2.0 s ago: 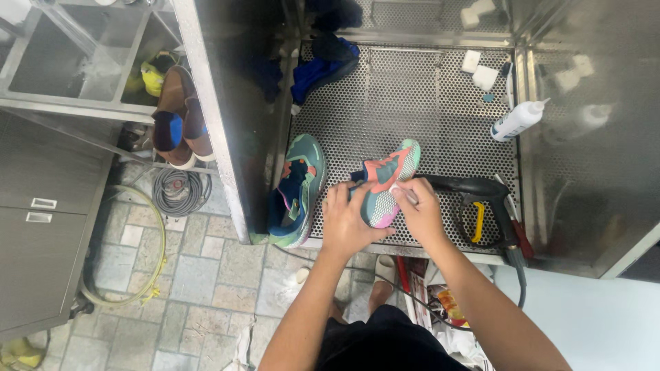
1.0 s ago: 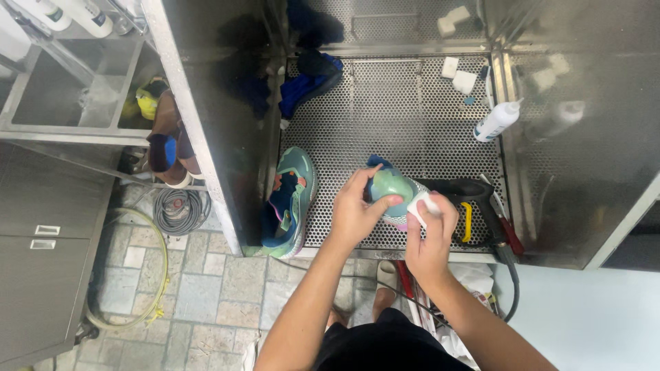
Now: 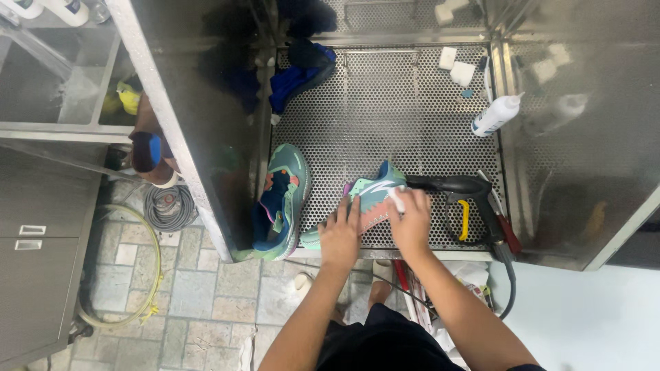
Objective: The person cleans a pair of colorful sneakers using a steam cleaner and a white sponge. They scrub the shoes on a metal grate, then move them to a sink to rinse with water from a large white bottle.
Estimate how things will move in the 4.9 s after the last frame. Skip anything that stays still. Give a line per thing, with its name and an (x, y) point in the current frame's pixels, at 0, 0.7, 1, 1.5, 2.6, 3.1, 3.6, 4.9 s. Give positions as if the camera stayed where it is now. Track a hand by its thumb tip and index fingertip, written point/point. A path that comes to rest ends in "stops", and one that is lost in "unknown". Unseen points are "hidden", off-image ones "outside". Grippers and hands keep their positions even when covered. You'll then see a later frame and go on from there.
teal and coral sneaker: (366, 204) (368, 201) (367, 201) (368, 201) (370, 204) (358, 203) (363, 185) (382, 173)
white scrubbing sponge: (396, 199) (404, 191) (400, 198) (409, 191) (410, 190) (389, 189) (372, 198) (378, 193)
left hand: (357, 234)/(353, 195) (359, 235)/(352, 196) (356, 236)/(352, 194) (358, 237)/(352, 197) (356, 233)/(356, 199) (334, 241)/(324, 221) (366, 223)/(333, 192) (386, 200)/(371, 170)
right hand: (392, 203)/(397, 194) (396, 200)/(397, 187) (394, 209)/(396, 198) (399, 195)/(405, 183) (403, 189)/(405, 184) (381, 192)/(385, 182) (364, 199)/(364, 188) (378, 202)/(382, 195)

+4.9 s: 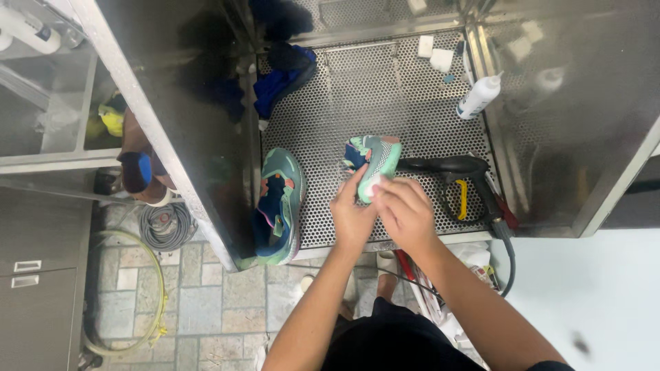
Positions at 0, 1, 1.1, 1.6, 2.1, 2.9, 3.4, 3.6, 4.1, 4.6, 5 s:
teal and coral sneaker: (375, 165) (392, 152) (389, 153) (395, 165) (395, 161) (359, 204) (361, 210) (360, 208) (359, 213) stops
white scrubbing sponge: (374, 185) (417, 155) (412, 165) (439, 164) (432, 152) (401, 185) (387, 177) (375, 196) (384, 185) (381, 211) (379, 188)
left hand: (382, 192)/(364, 163) (413, 183)/(385, 144) (410, 186)/(386, 149) (418, 201)/(410, 159) (414, 195)/(408, 153) (377, 202)/(338, 170) (377, 227)/(351, 187) stops
right hand: (375, 195)/(378, 187) (411, 165)/(419, 147) (406, 174)/(412, 158) (431, 165)/(437, 153) (434, 162)/(437, 150) (400, 185)/(403, 177) (383, 184)/(385, 175) (379, 203)/(378, 194) (385, 190)/(385, 182) (381, 219)/(381, 210) (380, 198)/(379, 189)

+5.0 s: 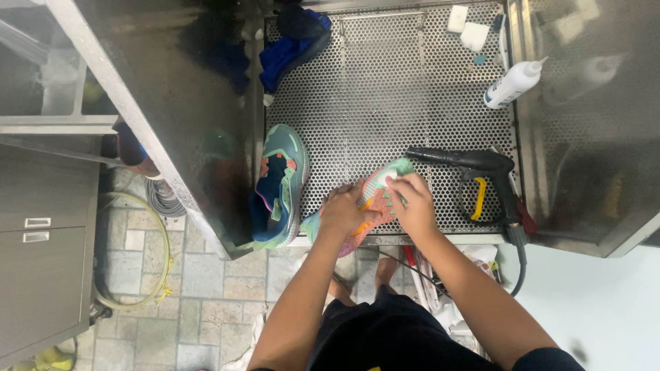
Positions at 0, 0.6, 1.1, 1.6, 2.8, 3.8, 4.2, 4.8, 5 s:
white scrubbing sponge: (388, 178) (383, 181) (401, 189) (400, 193) (403, 162) (363, 178) (385, 165) (348, 201) (347, 211)
left hand: (379, 220)/(360, 177) (380, 218)/(361, 176) (381, 214)/(359, 174) (382, 214)/(360, 173) (360, 248)/(344, 201) (350, 247)/(338, 195) (351, 244)/(333, 198) (357, 245)/(331, 206) (355, 251)/(332, 207)
right hand: (389, 189)/(388, 179) (385, 194)/(385, 182) (399, 195)/(403, 187) (398, 201)/(400, 193) (399, 167)/(404, 161) (365, 188)/(362, 182) (386, 166)/(389, 160) (349, 210)/(352, 199) (348, 220)/(349, 209)

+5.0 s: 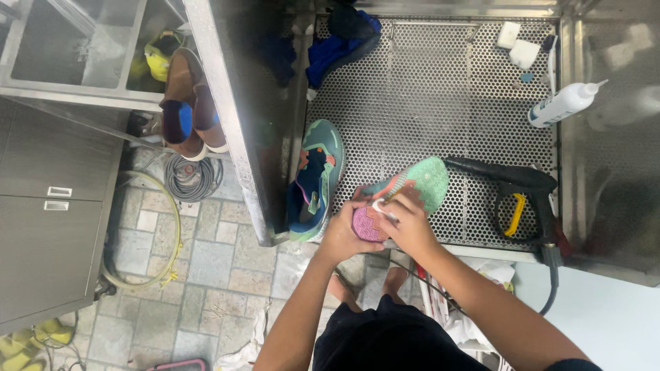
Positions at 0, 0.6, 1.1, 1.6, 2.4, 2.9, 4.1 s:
teal and coral sneaker: (398, 196) (395, 195) (393, 188) (399, 190) (407, 172) stops
white scrubbing sponge: (381, 207) (382, 196) (381, 221) (405, 225) (478, 159) (428, 165) (390, 169)
left hand: (383, 248)/(364, 203) (383, 246)/(358, 194) (384, 228)/(355, 185) (386, 231)/(361, 184) (392, 212)/(363, 171) stops
right hand: (380, 217)/(382, 205) (380, 203)/(380, 191) (380, 228)/(377, 220) (407, 235)/(404, 226) (475, 169)/(484, 158) (423, 170)/(426, 165) (383, 175)/(384, 161)

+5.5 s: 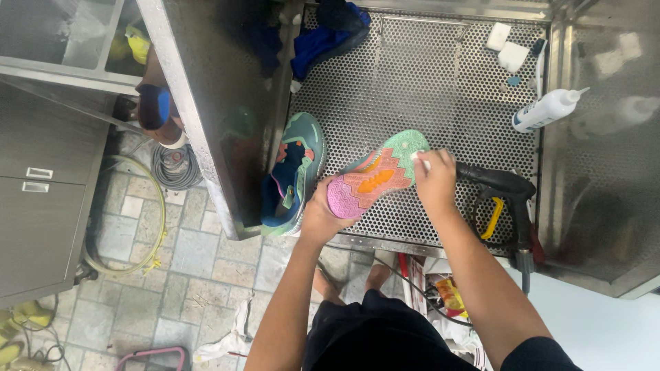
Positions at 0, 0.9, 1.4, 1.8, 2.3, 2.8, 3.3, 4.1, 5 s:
teal and coral sneaker: (375, 176) (371, 224) (376, 222) (373, 227) (381, 188) (377, 169) (380, 130) (375, 133) (380, 135)
white scrubbing sponge: (420, 159) (429, 199) (419, 219) (428, 197) (506, 154) (547, 195) (533, 179) stops
black steam cleaner gun: (507, 185) (507, 185) (507, 185) (507, 185) (507, 185) (507, 185) (517, 215) (471, 255) (493, 259)
left hand: (360, 219)/(334, 176) (330, 256)/(339, 207) (343, 261)/(341, 201) (353, 247)/(338, 209) (377, 227)/(350, 200) (354, 181)/(345, 187) (376, 162)/(382, 160) (376, 161)/(381, 163) (377, 139)/(374, 123)
right hand: (416, 158)/(418, 153) (427, 198)/(433, 199) (412, 222)/(415, 211) (423, 197)/(428, 191) (496, 163)/(510, 162) (509, 200)/(554, 207) (499, 238)/(497, 221) (452, 276)/(457, 266) (464, 281)/(466, 277)

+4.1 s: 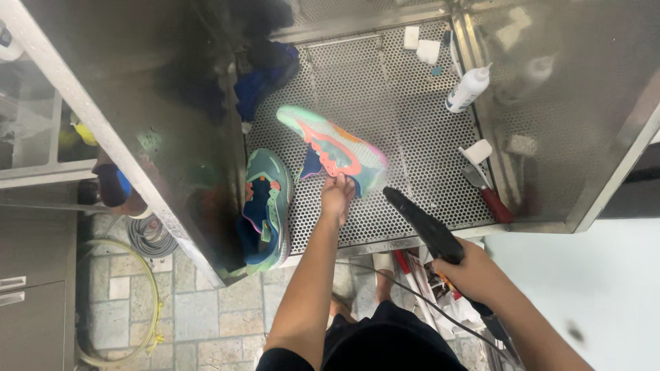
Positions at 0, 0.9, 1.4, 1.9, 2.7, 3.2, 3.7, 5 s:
teal and coral sneaker: (333, 149) (334, 152) (364, 176) (356, 187) (365, 182) stops
black steam cleaner gun: (438, 238) (466, 254) (499, 249) (541, 251) (483, 235) (507, 238) (521, 242) (536, 263)
left hand: (341, 175)/(347, 176) (332, 156)/(326, 142) (385, 197)/(383, 179) (344, 149)/(338, 155) (329, 147)/(341, 140) (344, 171)/(341, 139) (342, 171)/(340, 140) (330, 171)/(335, 138)
right hand: (434, 263)/(437, 252) (445, 264)/(446, 260) (456, 254)/(459, 258) (459, 267)/(462, 269) (441, 257)/(448, 263) (440, 256)/(449, 263) (440, 254)/(448, 261) (441, 264)/(447, 267)

